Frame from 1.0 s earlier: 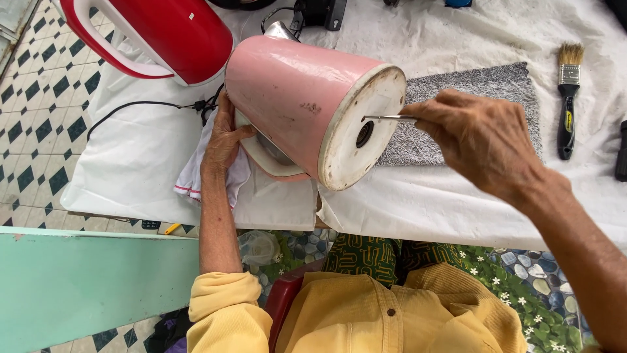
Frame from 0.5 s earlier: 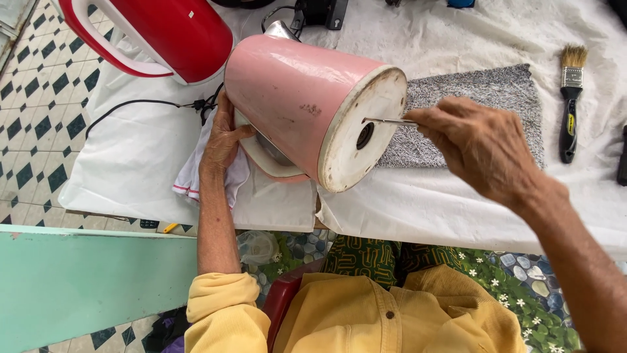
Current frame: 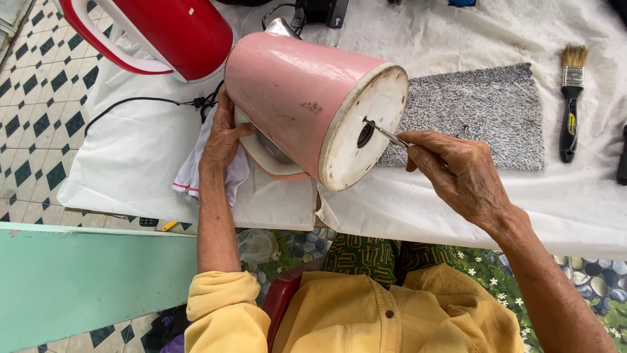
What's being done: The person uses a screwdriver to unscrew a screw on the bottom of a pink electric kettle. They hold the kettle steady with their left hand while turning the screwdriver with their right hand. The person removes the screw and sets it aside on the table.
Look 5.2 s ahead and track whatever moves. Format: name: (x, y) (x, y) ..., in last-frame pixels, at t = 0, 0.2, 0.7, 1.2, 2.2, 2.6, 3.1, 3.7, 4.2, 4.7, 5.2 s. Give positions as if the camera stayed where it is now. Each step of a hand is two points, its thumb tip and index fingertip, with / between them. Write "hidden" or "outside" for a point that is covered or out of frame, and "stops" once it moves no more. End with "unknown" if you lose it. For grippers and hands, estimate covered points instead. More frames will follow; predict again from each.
right hand: (413, 154)/(401, 136) (414, 152)/(400, 136) (413, 153)/(398, 138) (408, 155)/(399, 135) (414, 146)/(402, 136) (409, 146)/(398, 141) (413, 152)/(387, 143) (410, 153)/(397, 127) stops

